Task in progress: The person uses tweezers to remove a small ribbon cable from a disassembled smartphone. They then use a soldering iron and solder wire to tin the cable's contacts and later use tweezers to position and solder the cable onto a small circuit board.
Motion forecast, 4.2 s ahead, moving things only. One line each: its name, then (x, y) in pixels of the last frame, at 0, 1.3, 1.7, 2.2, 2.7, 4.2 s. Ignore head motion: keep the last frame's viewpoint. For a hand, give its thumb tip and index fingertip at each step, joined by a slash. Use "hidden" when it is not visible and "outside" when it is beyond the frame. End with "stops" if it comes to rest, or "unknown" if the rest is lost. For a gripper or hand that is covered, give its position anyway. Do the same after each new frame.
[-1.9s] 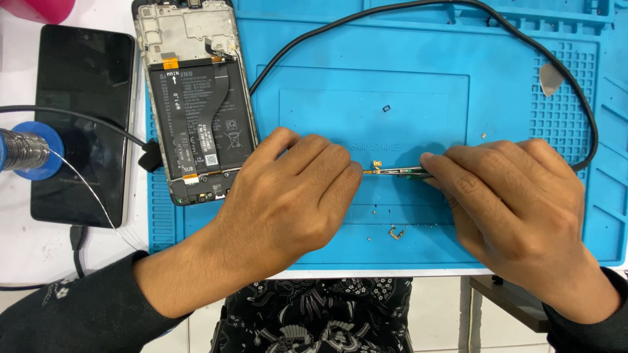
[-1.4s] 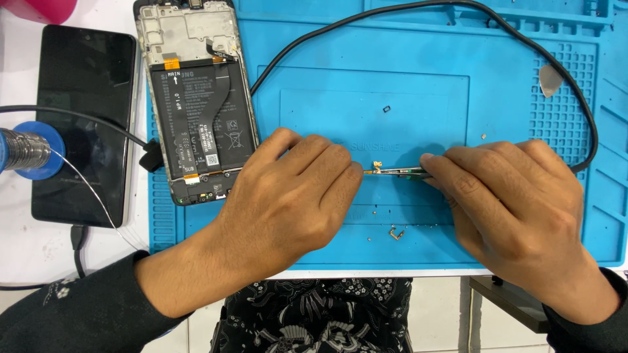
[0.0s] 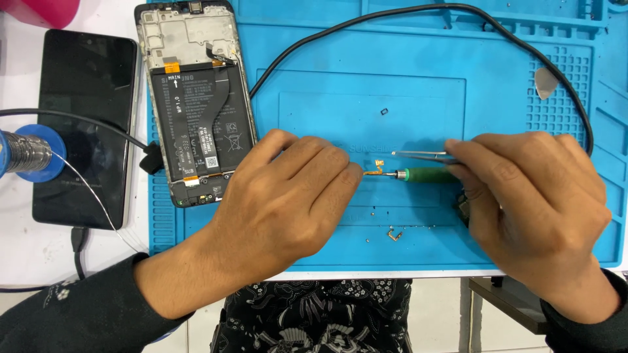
metal tweezers: (442, 157) (443, 146) (489, 149) (519, 188) (533, 218) (563, 216)
small orange ribbon cable: (376, 171) (374, 162) (374, 163) (375, 178) (366, 220) (343, 244)
tiny metallic component: (394, 154) (399, 140) stops
left hand: (340, 154)/(337, 185) (342, 149)/(341, 173) (344, 153)/(340, 175) (351, 178)/(340, 190) (327, 206)/(326, 234) (266, 240)/(259, 230)
right hand: (468, 154)/(453, 148) (462, 147)/(450, 133) (502, 151)/(496, 135) (527, 192)/(530, 169) (541, 224)/(547, 194) (562, 228)/(561, 203)

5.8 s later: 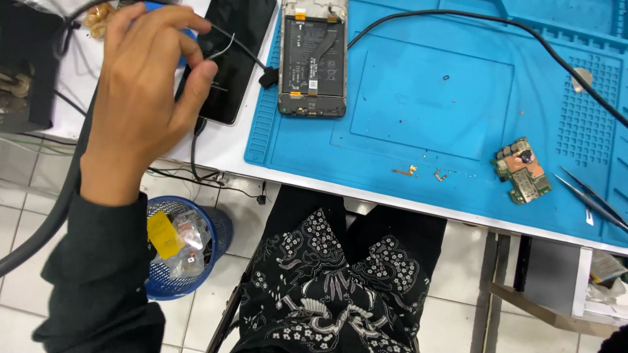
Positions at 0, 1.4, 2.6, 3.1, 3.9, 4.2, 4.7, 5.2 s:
green-handled soldering iron: hidden hidden (459, 187) (457, 196) (453, 199) (452, 200) (454, 197) (454, 192)
blue spool of solder wire: (172, 39) (267, 108) stops
left hand: (211, 59)/(194, 65) (357, 160)/(363, 178) (389, 160)/(393, 167) (390, 157)/(394, 168) (387, 155)/(391, 168) (388, 157)/(390, 169) (389, 158)/(391, 169) (383, 158)/(387, 168)

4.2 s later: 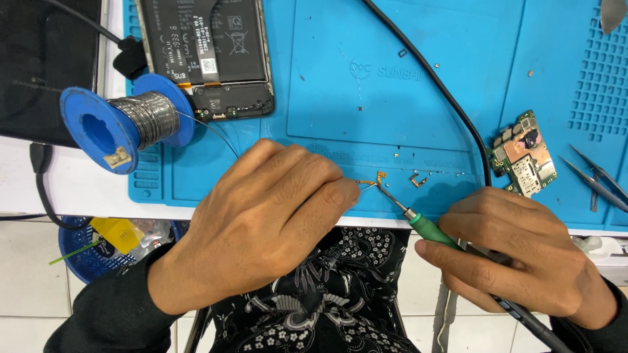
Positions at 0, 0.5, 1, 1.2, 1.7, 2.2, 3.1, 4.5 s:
green-handled soldering iron: (433, 232) (435, 233) (437, 235) (431, 234) (429, 234) (429, 233) (430, 234) (468, 228)
left hand: (339, 180)/(343, 201) (341, 183)/(345, 201) (332, 183)/(337, 203) (333, 179)/(335, 204) (333, 178)/(337, 202) (332, 181)/(337, 203) (340, 184)/(335, 202) (339, 183)/(331, 196)
right hand: (440, 266)/(421, 251) (440, 265)/(421, 254) (443, 264)/(425, 252) (437, 259)/(417, 247) (437, 266)/(414, 249) (436, 263)/(413, 249) (435, 266)/(413, 250) (463, 265)/(459, 249)

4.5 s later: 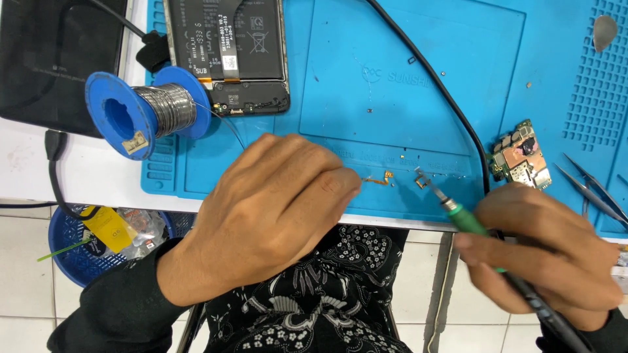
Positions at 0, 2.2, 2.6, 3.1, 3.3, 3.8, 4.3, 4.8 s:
green-handled soldering iron: (471, 227) outside (482, 129) (455, 143) (453, 137) (464, 142) stops
blue spool of solder wire: (151, 110) (140, 62) outside outside outside (193, 232) stops
left hand: (354, 177)/(346, 189) (115, 87)/(146, 80) outside outside outside (341, 214)/(337, 197) outside (183, 321)/(162, 340)
right hand: (465, 263)/(463, 247) outside (524, 145)/(519, 155) (469, 159)/(477, 133) (468, 154)/(475, 129) (470, 160)/(483, 122) (477, 164)/(490, 117) (480, 164)/(502, 124)

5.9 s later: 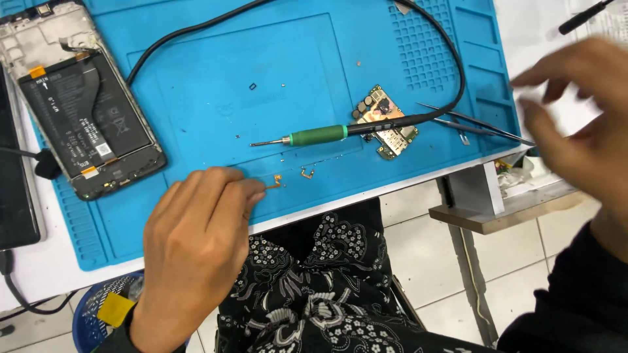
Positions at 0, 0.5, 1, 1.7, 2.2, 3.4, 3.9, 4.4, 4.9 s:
metal tweezers: (476, 126) (497, 126) (417, 101) (246, 108) (239, 111) (233, 116) (240, 115) (262, 107) (241, 103)
small orange ribbon cable: (275, 184) (239, 180) (226, 174) (227, 177) (227, 175) (223, 172) stops
tiny dark component: (237, 136) (237, 136) (237, 136) (237, 136) (230, 136) (209, 139) (207, 136) (200, 127) (200, 127)
left hand: (259, 186)/(251, 192) (209, 183)/(205, 194) (192, 179)/(190, 185) (190, 177)/(189, 191) (194, 175)/(188, 188) (190, 174)/(184, 186) stops
right hand: (525, 100)/(515, 83) (511, 139)/(520, 121) (443, 109)/(420, 81) (304, 85)/(268, 95) (294, 89)/(259, 98) (286, 89)/(250, 97) (296, 93)/(260, 97) (317, 88)/(275, 91) (286, 85)/(261, 92)

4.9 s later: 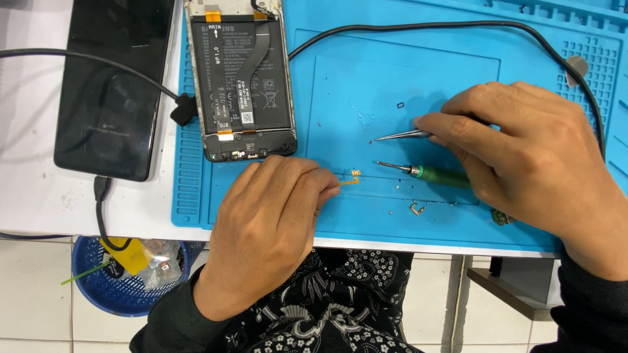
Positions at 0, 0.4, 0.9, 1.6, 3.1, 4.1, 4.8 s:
metal tweezers: (419, 132) (413, 131) (413, 136) (417, 139) (455, 154) (437, 171) (436, 172)
small orange ribbon cable: (352, 180) (353, 180) (352, 180) (352, 179) (392, 165) (395, 159) (394, 159)
tiny dark component: (370, 142) (370, 142) (370, 146) (369, 146) (413, 153) hidden hidden
left hand: (337, 180)/(326, 187) (335, 180)/(327, 187) (336, 179)/(325, 186) (336, 180)/(325, 187) (366, 152)/(362, 172) (371, 143)/(367, 160) (368, 141)/(362, 171)
right hand: (451, 125)/(423, 121) (442, 120)/(416, 121) (436, 125)/(414, 124) (444, 140)/(421, 123) (485, 145)/(465, 143) (477, 169)/(444, 160) (467, 177)/(444, 163)

